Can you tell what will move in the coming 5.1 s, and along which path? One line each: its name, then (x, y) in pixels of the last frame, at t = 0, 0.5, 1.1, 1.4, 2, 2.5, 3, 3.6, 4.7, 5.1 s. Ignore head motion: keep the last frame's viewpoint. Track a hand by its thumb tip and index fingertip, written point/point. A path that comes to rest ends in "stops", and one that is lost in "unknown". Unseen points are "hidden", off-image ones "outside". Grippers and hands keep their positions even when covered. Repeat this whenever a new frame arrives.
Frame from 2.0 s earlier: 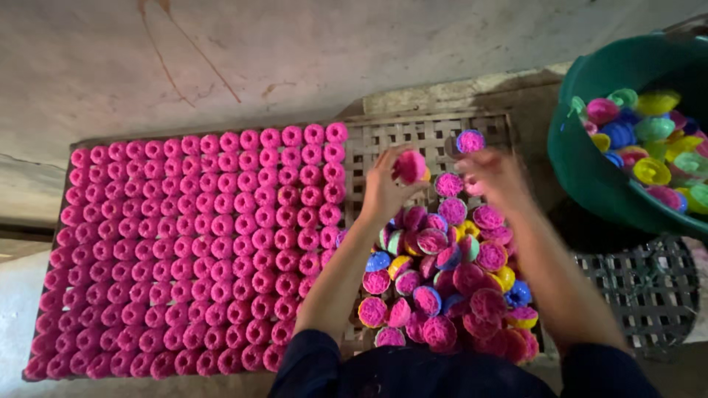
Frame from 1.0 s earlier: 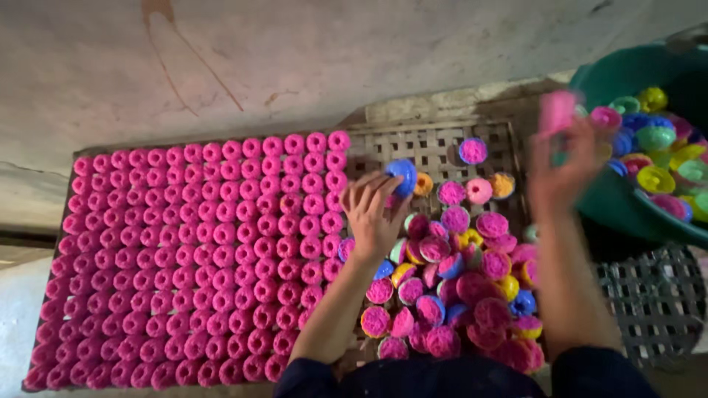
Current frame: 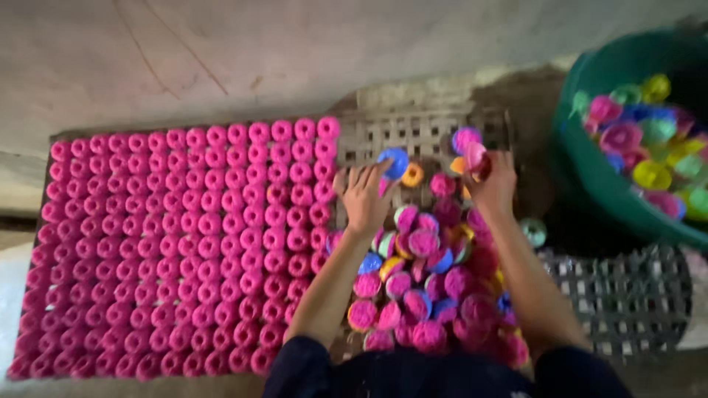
blue plastic mold: (466, 139) (466, 139) (480, 136) (479, 152) (479, 155) (466, 168) (468, 173) (467, 163) (437, 157) (437, 158)
blue plastic mold: (496, 181) (496, 181) (496, 181) (496, 181) (518, 179) (587, 175) outside stops
green plastic mold: hidden hidden hidden hidden hidden hidden hidden hidden (448, 219) (489, 178)
orange ring cracker: (459, 166) (438, 153) stops
left hand: (396, 182)/(387, 164) (408, 180)/(397, 155) (469, 154)/(486, 133) (476, 158)/(474, 136) (477, 169)/(477, 143) (474, 173)/(470, 139) (459, 173)/(472, 147) (470, 175)/(478, 144) (434, 157)/(449, 137) (446, 154)/(444, 136)
right hand: (467, 170)/(479, 165) (462, 172)/(476, 160) (542, 162)/(550, 152) (484, 192)/(485, 193) (493, 194)/(518, 170) (563, 188)/(594, 173) (505, 180)/(511, 165) (475, 176)/(482, 165) (452, 220)/(455, 213) (468, 197)/(481, 172)

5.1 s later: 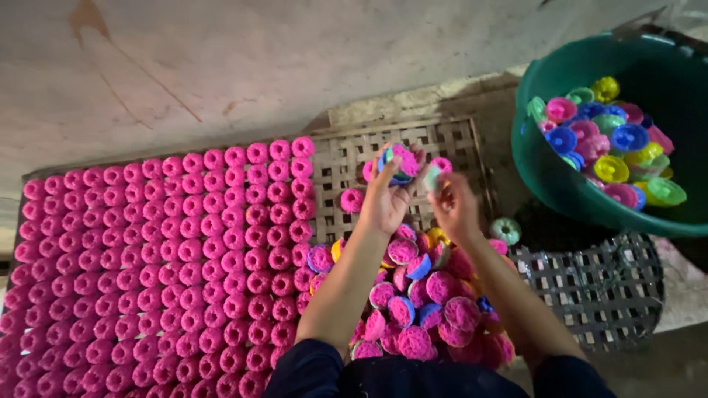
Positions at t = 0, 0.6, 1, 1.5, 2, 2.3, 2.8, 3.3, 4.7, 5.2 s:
blue plastic mold: (388, 164) (421, 164) (555, 133) hidden hidden hidden hidden hidden hidden hidden
green plastic mold: (433, 178) (537, 161) (642, 146) (604, 164) stops
green plastic mold: hidden hidden hidden hidden (349, 198) (352, 208) (344, 205) hidden (401, 161) (424, 158)
pink plastic mold: hidden hidden hidden hidden hidden (394, 216) (406, 202) (373, 215) (431, 173) (531, 130)
left hand: (396, 159)/(395, 143) (433, 178)/(426, 153) (525, 123)/(509, 93) (382, 209)/(388, 201) (357, 219)/(350, 198) (355, 222)/(349, 198) (352, 220)/(343, 196) (359, 210)/(364, 197) (387, 197)/(382, 167) (417, 164)/(422, 133)
right hand: (427, 200)/(436, 174) (521, 181)/(554, 163) (635, 163)/(658, 155) (453, 211)/(454, 206) (395, 221)/(409, 213) (392, 223)/(406, 208) (399, 209)/(405, 198) (382, 214)/(373, 204) (424, 186)/(439, 172) (506, 150)/(535, 147)

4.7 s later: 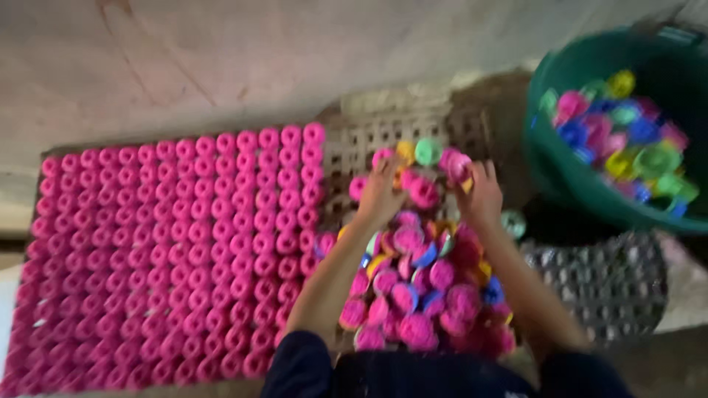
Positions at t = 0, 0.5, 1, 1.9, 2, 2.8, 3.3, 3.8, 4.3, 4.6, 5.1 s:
green plastic mold: (427, 151) (447, 150) (421, 155) (500, 187) (540, 163) hidden hidden hidden hidden hidden hidden
pale green plastic mold: (512, 224) (512, 224) (511, 219) (489, 207) (525, 182) hidden hidden hidden hidden hidden hidden
pink plastic mold: (456, 166) (569, 128) (580, 133) (580, 133) (580, 133) hidden hidden hidden hidden hidden hidden
orange ring cracker: (392, 173) (392, 173) (392, 173) (392, 173) (392, 173) (392, 173) (392, 173) (392, 173) (382, 135) (382, 112) (382, 108)
orange ring cracker: (405, 151) (405, 151) (405, 151) (405, 151) (405, 151) (405, 151) (405, 151) (405, 151) (403, 113) (405, 120) (402, 107)
pink ring cracker: (360, 188) (360, 188) (360, 188) (360, 188) (360, 188) (359, 183) (336, 132) (333, 118) stops
pink ring cracker: (383, 158) (383, 158) (383, 158) (383, 158) (383, 158) (369, 162) (360, 126) (354, 113) stops
left hand: (410, 188)/(408, 156) (439, 156)/(446, 124) (429, 168)/(417, 146) (488, 230)/(484, 181) (482, 237)/(474, 179) (352, 176)/(344, 161) (332, 129)/(327, 119) (363, 147)/(361, 140) (386, 143)/(376, 129) (380, 116)/(375, 102) (374, 110)/(373, 104)
right hand: (449, 179)/(465, 165) (541, 147)/(572, 146) (518, 236)/(513, 215) (498, 197)/(506, 179) (529, 177)/(544, 159) (381, 160)/(377, 146) (360, 120)/(370, 112) (396, 129)/(393, 121) (404, 126)/(411, 110) (408, 121)/(415, 115) (406, 107)/(409, 98)

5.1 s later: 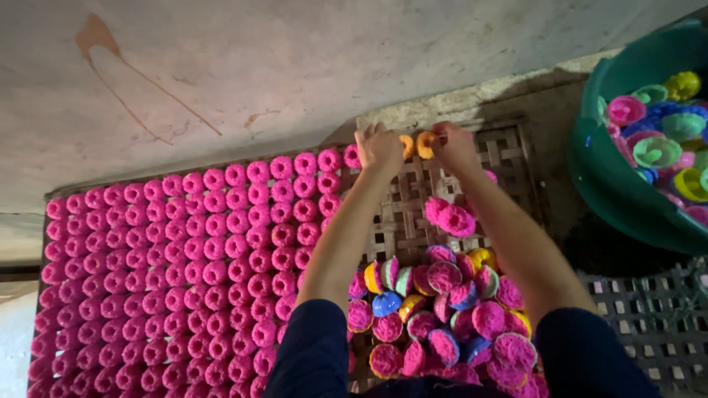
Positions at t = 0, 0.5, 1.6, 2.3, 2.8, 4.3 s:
orange ring cracker: (427, 144) (442, 140) stops
orange ring cracker: (498, 204) (498, 204) (498, 204) (498, 204) (511, 128) (519, 138)
pink ring cracker: hidden (484, 174) (490, 140) (492, 131) stops
pink ring cracker: (436, 210) (441, 202) (469, 136) stops
pink ring cracker: (456, 221) (456, 221) (456, 221) (456, 221) (448, 206) (373, 180)
pink ring cracker: hidden hidden (467, 214) (467, 214) (467, 214) (410, 195)
left hand: (395, 144)/(394, 138) (440, 202)/(434, 182) (430, 169)/(428, 150) (438, 191)/(443, 180) (439, 194)/(446, 178) (367, 180)/(362, 168)
right hand: (432, 137)/(435, 126) (484, 174)/(490, 166) (483, 140)/(491, 126) (493, 170)/(494, 157) (510, 127)/(526, 115) (409, 187)/(421, 178)

